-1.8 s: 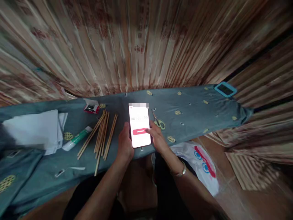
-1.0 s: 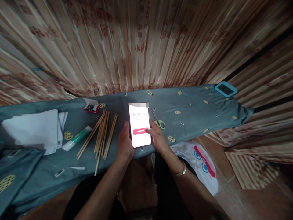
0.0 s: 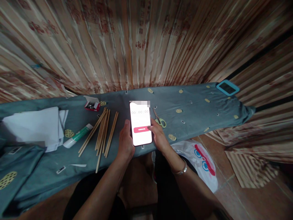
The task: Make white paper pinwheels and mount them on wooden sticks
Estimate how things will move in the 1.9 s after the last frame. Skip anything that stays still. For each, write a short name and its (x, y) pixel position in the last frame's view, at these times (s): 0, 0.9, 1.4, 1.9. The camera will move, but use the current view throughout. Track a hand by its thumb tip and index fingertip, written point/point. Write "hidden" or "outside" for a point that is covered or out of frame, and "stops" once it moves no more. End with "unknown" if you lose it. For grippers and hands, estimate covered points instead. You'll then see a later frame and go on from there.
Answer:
black smartphone: (141, 123) (141, 123) (138, 117) (136, 115)
left hand: (128, 117)/(137, 119) (128, 118)/(137, 121) (126, 113)/(136, 112) (126, 113)/(137, 112)
right hand: (146, 127)/(141, 121) (146, 126)/(141, 120) (135, 130)/(151, 110) (131, 136)/(151, 112)

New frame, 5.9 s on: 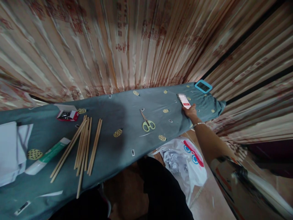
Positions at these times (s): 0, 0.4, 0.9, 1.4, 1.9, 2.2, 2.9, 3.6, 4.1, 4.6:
green and white glue stick: (48, 156) (48, 156) (48, 156) (48, 156) (48, 156) (48, 156) (62, 150) (61, 152) hidden hidden
right hand: (183, 108)/(193, 105) (185, 105)/(194, 104) (185, 110)/(194, 106) (123, 123)/(125, 115) (111, 130)/(110, 131) (109, 133)/(106, 132) (93, 148)/(84, 143) (75, 199)/(69, 162) outside outside

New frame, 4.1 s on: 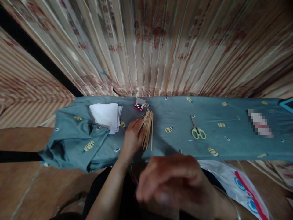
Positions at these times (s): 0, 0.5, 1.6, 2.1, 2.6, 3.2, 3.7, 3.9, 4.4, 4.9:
white square paper sheet: hidden hidden (102, 114) (103, 114) (138, 108) (173, 134) (181, 137) (179, 135) (174, 136) (170, 133)
right hand: (141, 172)/(136, 153) (109, 136)/(113, 136) (110, 130)/(112, 132) (109, 129)/(111, 132) (150, 115)/(152, 117) (193, 144)/(187, 142) (204, 143)/(195, 132) (192, 147)/(188, 142) (180, 132)/(177, 132) (175, 131)/(174, 130)

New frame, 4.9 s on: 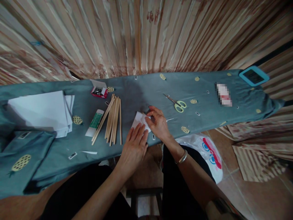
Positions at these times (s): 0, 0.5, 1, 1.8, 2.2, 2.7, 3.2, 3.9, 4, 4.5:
white square paper sheet: (141, 121) (141, 121) (140, 121) (144, 123) (144, 125) (143, 125) (148, 126) (158, 128) (156, 128) (153, 127)
left hand: (146, 142)/(148, 131) (145, 143)/(147, 131) (146, 146)/(146, 132) (141, 146)/(144, 133) (130, 162)/(136, 147) (132, 162)/(137, 146) (136, 151)/(137, 138) (156, 129)/(147, 120) (156, 130)/(148, 121) (152, 127)/(146, 122)
right hand: (147, 118)/(146, 117) (147, 117)/(146, 117) (147, 117)/(146, 116) (161, 120)/(166, 109) (167, 119)/(167, 110) (158, 122)/(160, 115) (164, 123)/(164, 117) (178, 120)/(177, 113) (178, 120)/(176, 113) (176, 120)/(172, 113)

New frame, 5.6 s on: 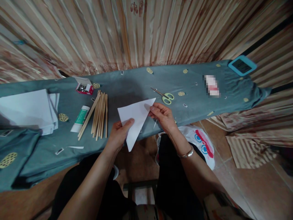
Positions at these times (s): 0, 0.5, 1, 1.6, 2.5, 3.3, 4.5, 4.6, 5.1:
white square paper sheet: (135, 119) (131, 113) (132, 121) (133, 125) (142, 115) (137, 120) (131, 129) stops
green-handled scissors: (163, 96) (162, 96) (164, 97) (162, 106) (151, 105) (152, 109) (150, 130) stops
left hand: (137, 120)/(136, 122) (131, 119)/(130, 117) (133, 121)/(132, 124) (135, 123)/(132, 125) (138, 116)/(141, 110) (139, 120)/(136, 114) (136, 121)/(132, 121) stops
right hand: (149, 108)/(149, 108) (164, 103)/(163, 95) (167, 102)/(166, 98) (166, 110)/(166, 106) (149, 108)/(147, 105) (145, 119)/(146, 111) (151, 142)/(145, 130) (150, 142)/(145, 131) (149, 140)/(144, 129)

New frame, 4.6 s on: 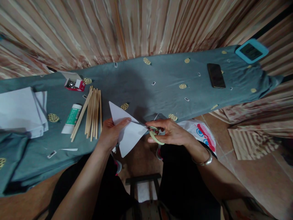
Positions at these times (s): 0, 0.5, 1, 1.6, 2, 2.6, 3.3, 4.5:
white square paper sheet: (127, 129) (127, 129) (127, 129) (128, 130) (129, 131) (130, 133) (133, 136) (119, 131)
green-handled scissors: (149, 128) (149, 128) (148, 129) (148, 129) (147, 129) (147, 129) (148, 129) (165, 95)
left hand: (132, 119)/(128, 120) (132, 119)/(129, 119) (132, 119)/(129, 119) (134, 121)/(131, 121) (135, 122)/(132, 123) (138, 125)/(136, 126) (141, 127)/(139, 128) (123, 118)/(118, 113)
right hand: (148, 141)/(143, 129) (147, 139)/(142, 128) (146, 140)/(143, 130) (145, 140)/(145, 134) (145, 139)/(143, 132) (144, 139)/(141, 130) (145, 140)/(142, 128) (167, 99)/(167, 92)

